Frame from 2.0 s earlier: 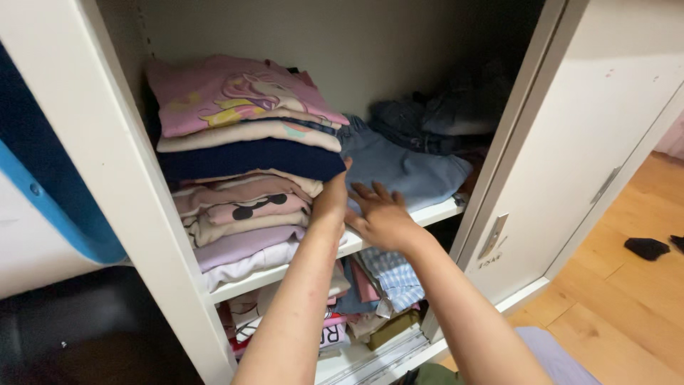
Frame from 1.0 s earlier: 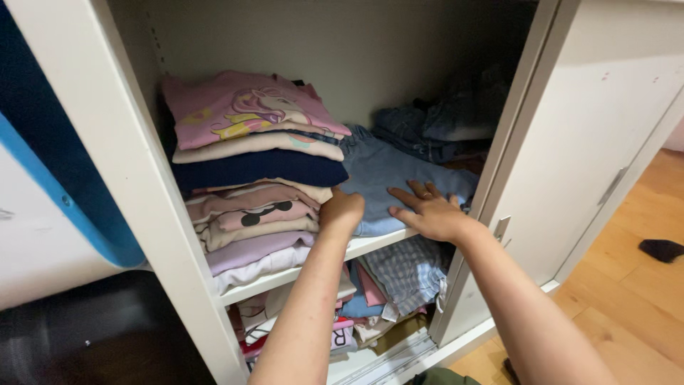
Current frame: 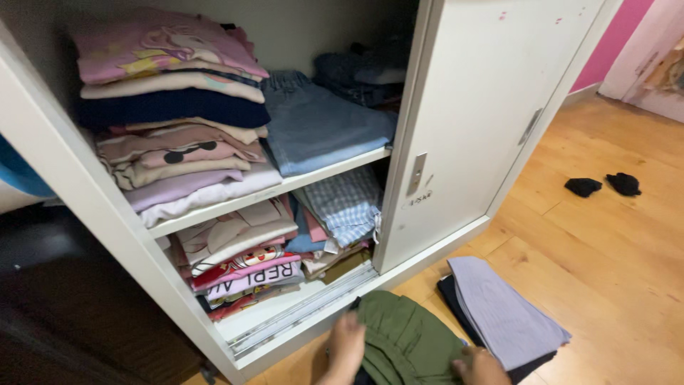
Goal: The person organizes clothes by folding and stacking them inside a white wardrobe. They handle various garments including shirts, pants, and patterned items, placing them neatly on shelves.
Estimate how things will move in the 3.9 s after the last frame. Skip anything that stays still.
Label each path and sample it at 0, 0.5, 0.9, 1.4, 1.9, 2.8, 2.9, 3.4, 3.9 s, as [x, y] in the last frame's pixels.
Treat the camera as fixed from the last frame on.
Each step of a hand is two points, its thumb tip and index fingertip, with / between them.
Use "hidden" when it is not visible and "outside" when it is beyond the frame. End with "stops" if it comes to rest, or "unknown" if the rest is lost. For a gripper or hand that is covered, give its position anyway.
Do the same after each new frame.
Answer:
olive green garment: [409, 340] [421, 333] [474, 302] [382, 316] [371, 330] [380, 185] [360, 137] [329, 98] [328, 113]
left hand: [363, 324]/[356, 315] [379, 337]/[384, 333] [380, 338]/[383, 337] [405, 355]/[396, 293] [360, 323]/[358, 298] [344, 173]/[348, 150] [338, 123]/[341, 114] [305, 63]/[274, 54] [294, 88]/[272, 94]
right hand: [450, 359]/[455, 350] [404, 358]/[407, 334] [493, 286]/[475, 272] [410, 290]/[386, 292] [422, 310]/[412, 287] [445, 158]/[430, 112] [415, 109]/[395, 66] [354, 65]/[357, 47] [377, 99]/[388, 88]

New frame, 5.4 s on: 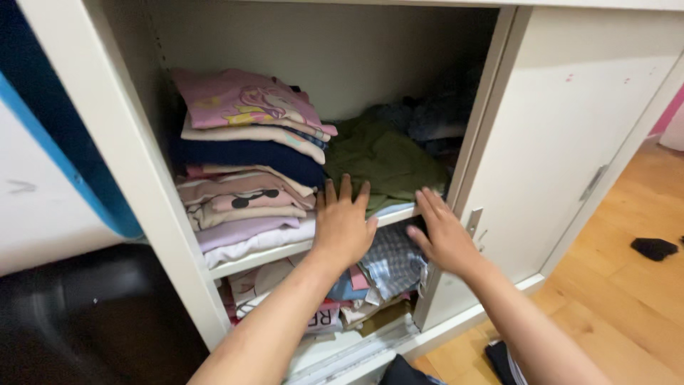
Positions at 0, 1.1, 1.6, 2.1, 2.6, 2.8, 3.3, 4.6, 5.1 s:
bulky black folded garment: [404, 373] outside outside outside [482, 380] [482, 352] [413, 131] [380, 169] [380, 169]
left hand: [375, 221]/[366, 181] outside outside outside outside/[434, 377] [430, 359]/[452, 353] [372, 117]/[390, 125] [395, 340]/[390, 326] outside
right hand: [413, 231]/[422, 195] outside [441, 384]/[447, 345] outside [508, 356]/[490, 356] [516, 312]/[490, 319] [488, 84]/[445, 83] outside outside

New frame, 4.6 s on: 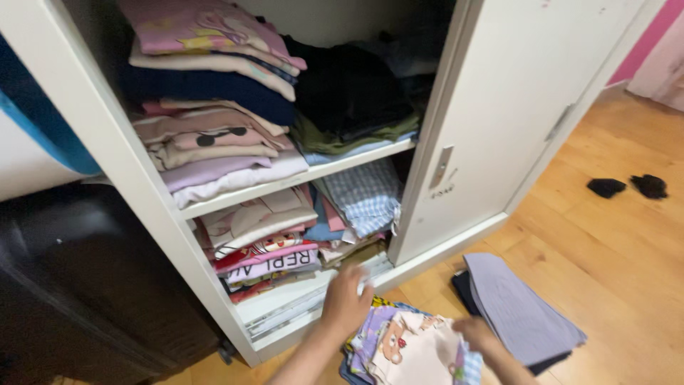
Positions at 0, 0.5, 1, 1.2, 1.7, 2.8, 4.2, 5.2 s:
cream bear-print garment: [417, 351] [421, 360] [418, 358] [418, 357] [445, 348] [417, 45] [344, 91] [344, 91]
purple unicorn-print pants: [372, 332] [372, 332] [372, 332] [372, 332] [372, 332] [372, 332] [372, 332] [410, 355]
left hand: [370, 283]/[365, 272] [391, 381]/[384, 372] outside/[384, 377] outside/[388, 375] [420, 370]/[396, 329] [331, 174]/[332, 142] [325, 178]/[325, 132] [376, 365]/[364, 338]
right hand: [450, 323]/[452, 331] [443, 384]/[446, 384] [429, 361]/[432, 372] [430, 364]/[433, 369] [450, 341]/[436, 321] [424, 59]/[423, 38] [395, 116]/[390, 67] [433, 382]/outside

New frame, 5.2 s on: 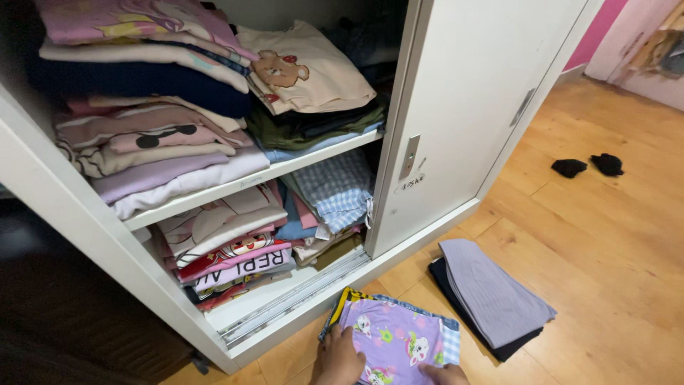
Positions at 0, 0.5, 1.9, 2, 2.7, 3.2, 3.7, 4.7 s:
purple unicorn-print pants: [393, 342] [391, 345] [385, 317] [382, 309] [393, 311] [408, 322] [425, 297] [386, 302]
left hand: [360, 354]/[348, 328] [375, 369]/[364, 353] [325, 281]/[354, 268] [329, 274]/[366, 266] [383, 297]/[405, 284] [317, 281]/[354, 274] [257, 282]/[288, 272] [368, 260]/[393, 260]
right hand: [418, 365]/[422, 367] [425, 353]/[429, 358] [434, 356]/[421, 340] [424, 355]/[413, 343] [413, 345]/[397, 300] [499, 273]/[463, 258] [602, 243]/[555, 217] [366, 366]/[383, 266]

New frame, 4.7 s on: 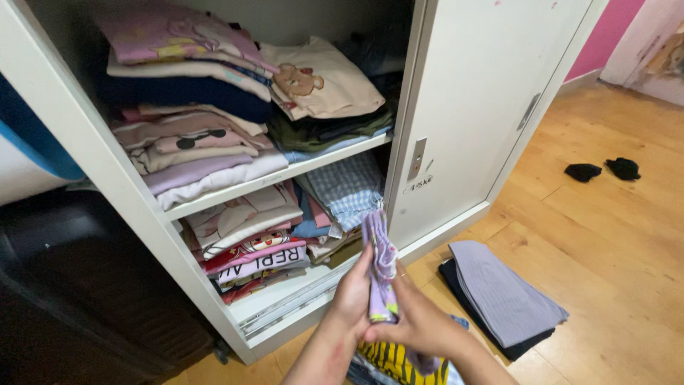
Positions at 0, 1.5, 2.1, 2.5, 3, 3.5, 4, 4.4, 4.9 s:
purple unicorn-print pants: [382, 273] [411, 316] [394, 303] stops
lavender ribbed pants: [506, 292] [501, 286] [498, 287] [515, 235] [498, 233] [329, 29] [319, 76] stops
left hand: [368, 245]/[392, 246] [389, 305]/[381, 292] [444, 327]/[448, 327] [473, 299]/[492, 319] [399, 188]/[415, 183] outside [265, 35]/[256, 32] [277, 59]/[263, 49] [310, 61]/[287, 48]
right hand: [366, 338]/[382, 249] [512, 313]/[508, 321] [511, 308]/[517, 308] [521, 234]/[519, 226] [542, 249]/[526, 202] [332, 66]/[333, 54] [373, 79]/[364, 77] [379, 89]/[393, 56] [309, 66]/[319, 56]

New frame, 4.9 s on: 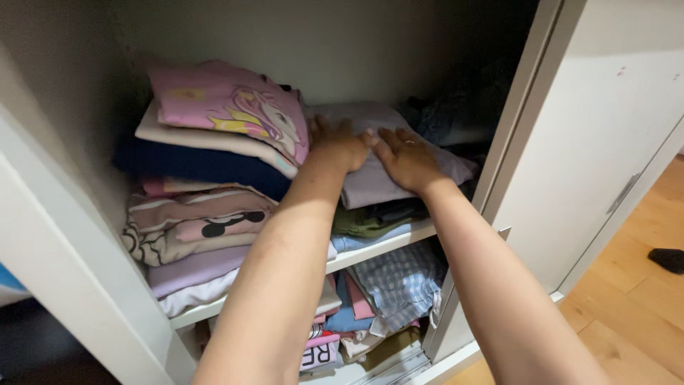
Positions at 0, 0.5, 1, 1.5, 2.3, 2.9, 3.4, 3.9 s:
plain black leggings: outside outside outside outside outside [378, 127] [380, 144] [407, 148]
left hand: [369, 131]/[343, 116] [418, 198]/[390, 164] outside outside [482, 308]/[507, 300] [342, 105]/[348, 111] [343, 128]/[328, 119] [421, 204]/[398, 175]
right hand: [371, 139]/[380, 126] [504, 304]/[497, 289] outside outside outside/[590, 362] [408, 155]/[395, 162] [449, 212]/[432, 224] outside

